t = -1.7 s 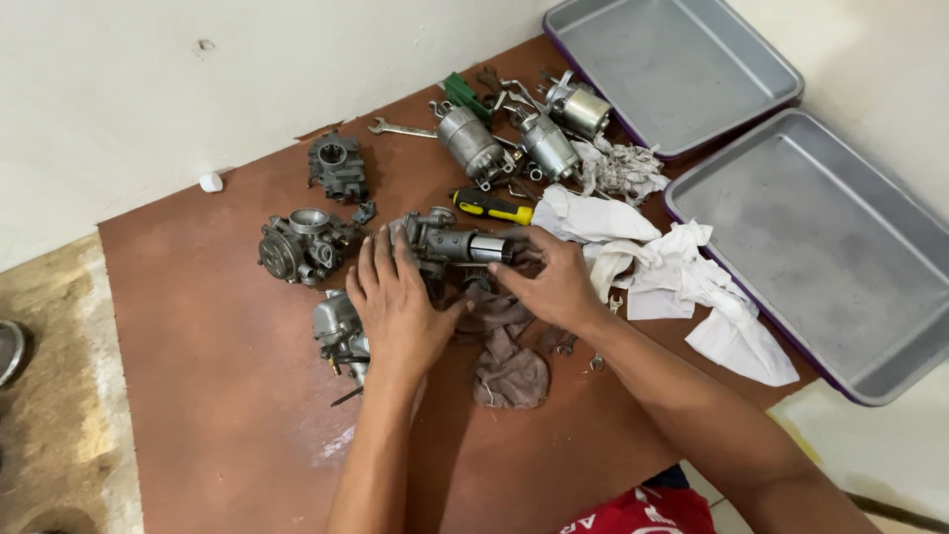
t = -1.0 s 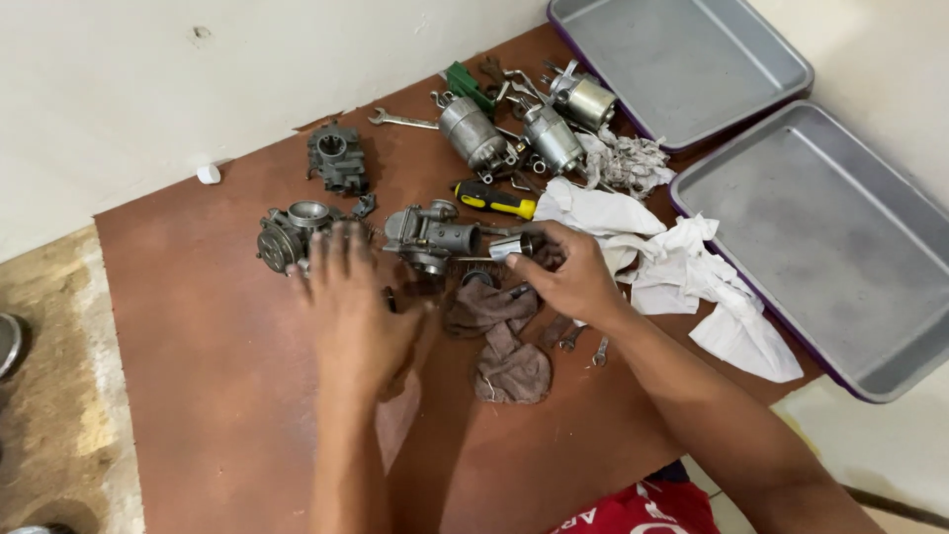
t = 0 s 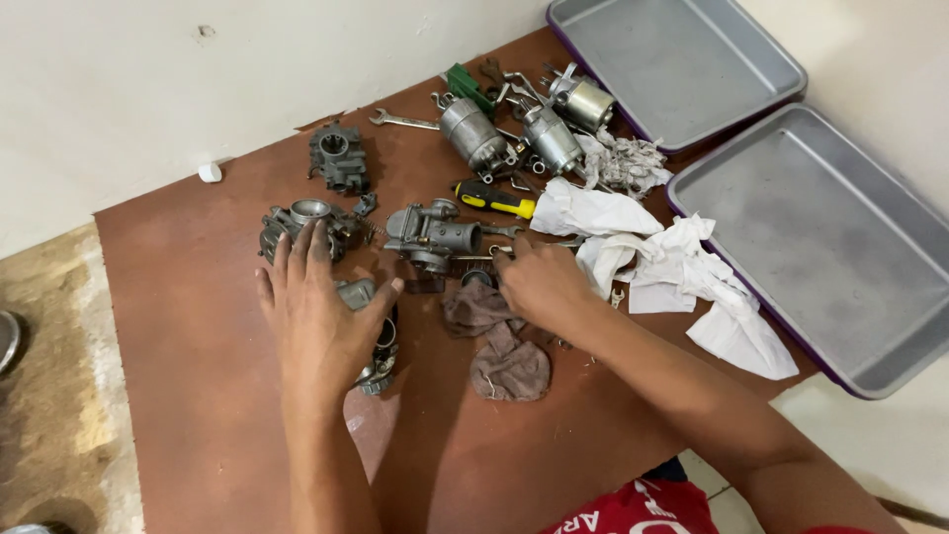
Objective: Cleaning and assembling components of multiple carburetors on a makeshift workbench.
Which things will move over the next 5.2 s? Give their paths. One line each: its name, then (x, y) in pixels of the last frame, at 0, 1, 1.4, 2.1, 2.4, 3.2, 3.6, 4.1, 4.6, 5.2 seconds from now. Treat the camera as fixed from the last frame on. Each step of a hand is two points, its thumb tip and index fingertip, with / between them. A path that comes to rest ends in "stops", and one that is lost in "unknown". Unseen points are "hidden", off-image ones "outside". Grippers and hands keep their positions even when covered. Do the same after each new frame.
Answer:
chrome cylindrical throttle slide: (538, 265) (574, 268) (580, 256) (536, 249) (544, 255) (516, 247) (498, 256) (490, 264) (484, 250) (471, 242)
thin metal coil spring: hidden (522, 262) (530, 252) (505, 250) (509, 253) (488, 246) (469, 256) (462, 259) hidden hidden
left hand: (399, 286)/(316, 225) (407, 285)/(334, 226) (423, 287)/(355, 226) (416, 286)/(348, 227) (415, 288)/(347, 228) (415, 289)/(345, 231) (419, 284)/(356, 210) (407, 276)/(398, 186) (432, 275)/(392, 199) (429, 275)/(389, 211)
right hand: (516, 285)/(511, 259) (579, 291)/(586, 258) (571, 284)/(583, 252) (526, 262)/(527, 230) (543, 271)/(546, 246) (510, 266)/(517, 242) (491, 274)/(498, 251) (485, 279)/(491, 252) (478, 267)/(483, 242) (463, 260)/(471, 235)

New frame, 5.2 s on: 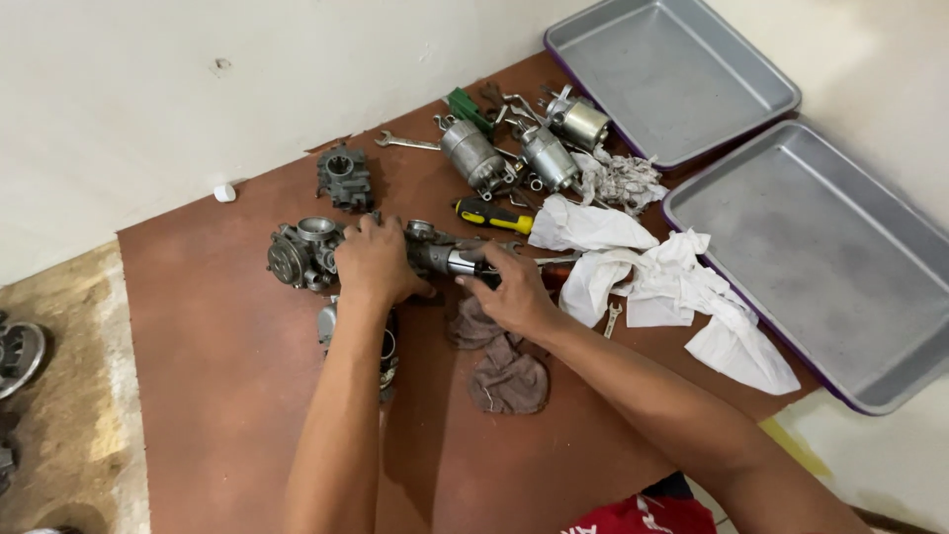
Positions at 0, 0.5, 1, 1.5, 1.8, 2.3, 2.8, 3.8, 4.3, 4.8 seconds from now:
chrome cylindrical throttle slide: (467, 263) (468, 268) (465, 264) (458, 261) (454, 260) (457, 254) (451, 259) (441, 261) (441, 259) hidden
left hand: (429, 294)/(391, 233) (428, 293)/(391, 236) (428, 293)/(392, 234) (425, 290)/(389, 237) (422, 284)/(388, 237) (427, 290)/(385, 235) (427, 291)/(381, 238) (421, 274)/(379, 235) stops
right hand: (459, 280)/(467, 256) (461, 287)/(468, 260) (464, 280)/(465, 252) (454, 278)/(455, 252) (450, 277)/(459, 253) (455, 274)/(463, 261) (468, 286)/(461, 275) (448, 278)/(443, 269) stops

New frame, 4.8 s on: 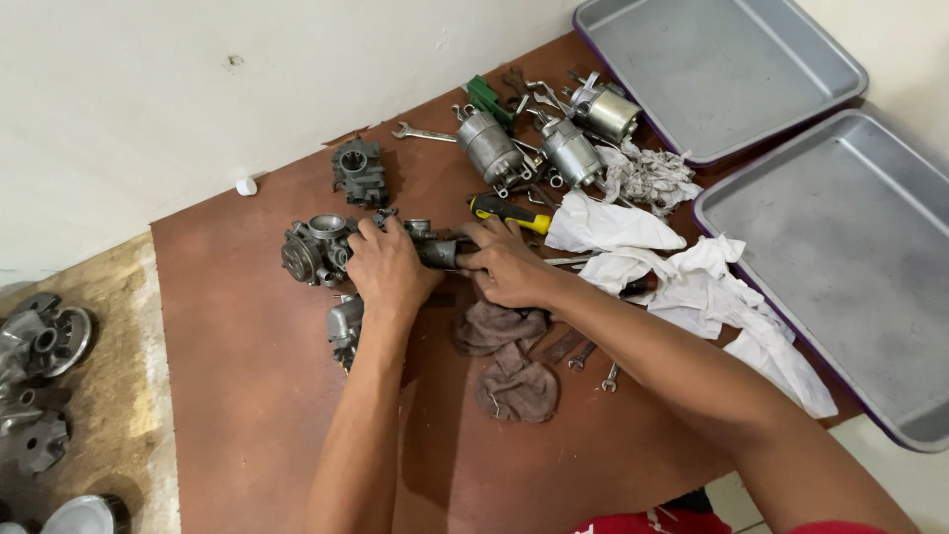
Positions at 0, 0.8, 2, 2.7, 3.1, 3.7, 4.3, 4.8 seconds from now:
grey carburetor body with cylindrical slide tower: (429, 249) (428, 250) (441, 291) (446, 298) (451, 307) (455, 311) stops
left hand: (430, 267)/(391, 234) (435, 272)/(389, 232) (461, 346)/(412, 306) (472, 344)/(454, 240) (458, 311)/(449, 251) (453, 313)/(439, 283) (459, 309)/(434, 296) (462, 301)/(436, 288)
right hand: (480, 274)/(458, 267) (453, 280)/(453, 271) (464, 302)/(469, 289) (471, 304)/(478, 298) (486, 304)/(482, 301) (494, 300)/(485, 300) (486, 301)/(467, 299) (489, 243)/(474, 233)

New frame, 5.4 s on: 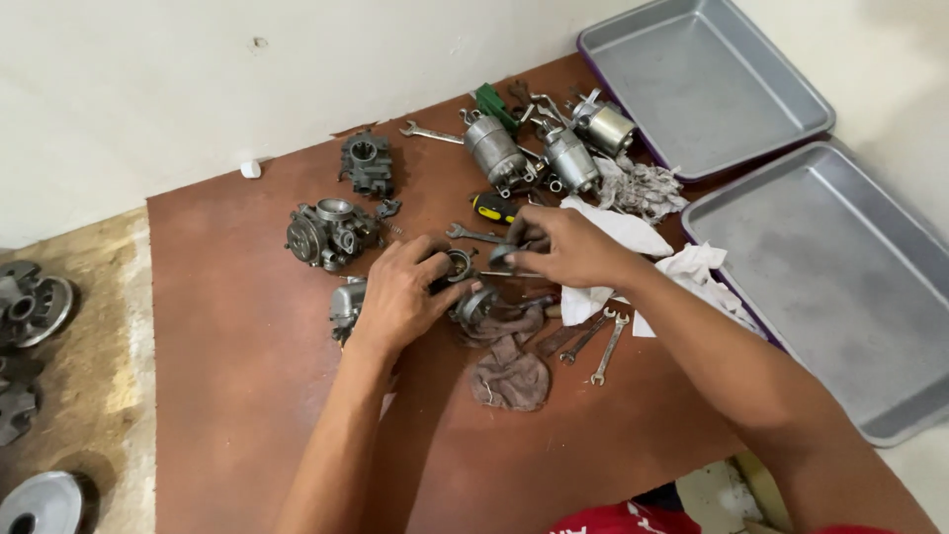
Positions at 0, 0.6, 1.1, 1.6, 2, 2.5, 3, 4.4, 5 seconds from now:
grey carburetor body with cylindrical slide tower: (467, 294) (471, 295) (469, 293) (464, 296) (461, 294) (462, 284) (457, 269) (453, 272) (457, 287)
round grey carburetor top cap: (504, 258) (472, 260) (464, 256) (457, 263) (455, 266) (454, 263) (447, 241) (442, 249) (441, 259)
left hand: (473, 285)/(445, 274) (470, 286)/(447, 271) (472, 288)/(437, 268) (476, 293)/(418, 197) (474, 295)/(405, 185) (483, 324)/(430, 192) (470, 310)/(418, 215) (489, 296)/(410, 200) (480, 273)/(452, 247)
right hand: (514, 264)/(517, 248) (488, 285)/(467, 262) (488, 270)/(462, 263) (479, 279)/(453, 268) (484, 278)/(449, 276) (473, 278)/(438, 261) (464, 260)/(432, 239) (425, 271)/(495, 233) (421, 273)/(488, 235)

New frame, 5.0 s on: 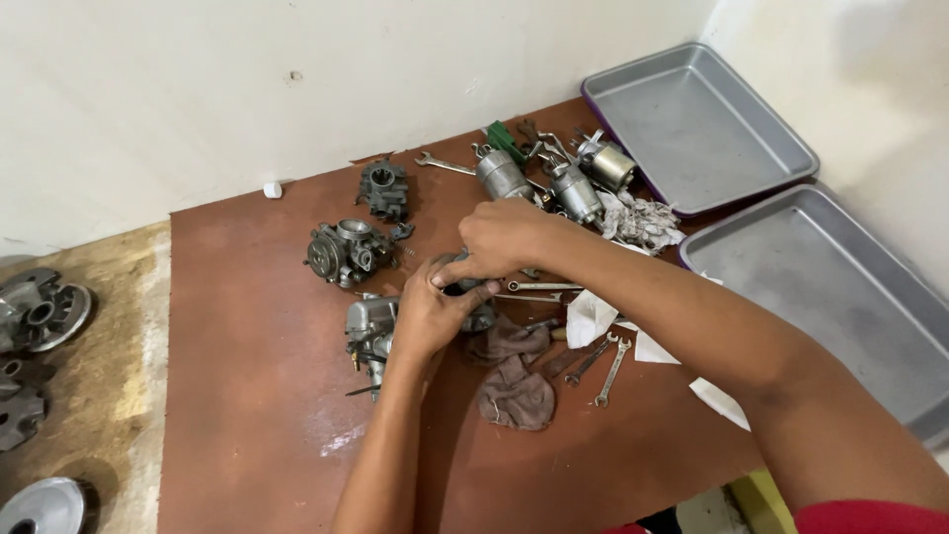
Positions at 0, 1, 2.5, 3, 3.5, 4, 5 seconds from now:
grey carburetor body with cylindrical slide tower: (473, 303) (476, 297) (475, 294) (475, 290) (477, 292) (473, 290) (476, 277)
round grey carburetor top cap: (461, 274) (464, 266) (464, 267) (462, 265) (464, 262) (463, 268) (475, 260)
left hand: (496, 290)/(469, 265) (481, 273)/(458, 262) (481, 274)/(451, 254) (484, 273)/(456, 259) (483, 270)/(454, 258) (490, 272)/(453, 257) (502, 274)/(414, 219)
right hand: (441, 287)/(503, 256) (479, 278)/(485, 270) (458, 273)/(496, 257) (455, 265)/(504, 257) (460, 267)/(504, 248) (451, 260)/(498, 246) (465, 273)/(475, 256)

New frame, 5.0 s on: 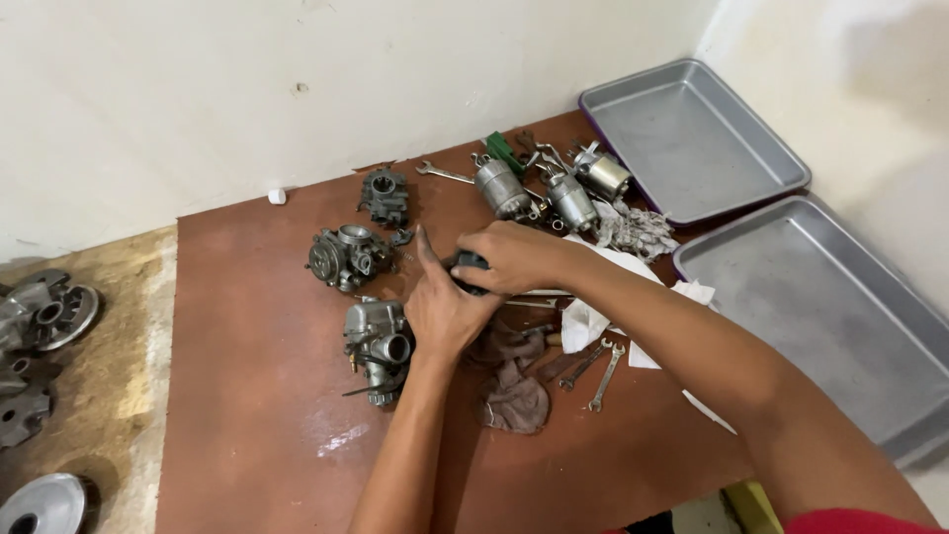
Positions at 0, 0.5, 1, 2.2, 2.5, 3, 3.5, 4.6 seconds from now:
grey carburetor body with cylindrical slide tower: (472, 285) (496, 269) (487, 253) (492, 257) (488, 263) (490, 256) (492, 260) (471, 261)
round grey carburetor top cap: (470, 268) (534, 219) (548, 225) (551, 227) (542, 228) (535, 222) (534, 225) (512, 235)
left hand: (497, 283)/(411, 228) (405, 234)/(432, 223) (500, 280)/(441, 216) (467, 271)/(465, 233) (447, 249)/(457, 245) (449, 246)/(436, 243) (452, 254)/(443, 246) (422, 252)/(411, 250)
right hand: (460, 281)/(470, 265) (519, 216)/(517, 222) (538, 216)/(528, 229) (529, 226)/(530, 225) (522, 225)/(524, 222) (505, 264)/(527, 196) (507, 268)/(530, 205) (511, 273)/(514, 198)

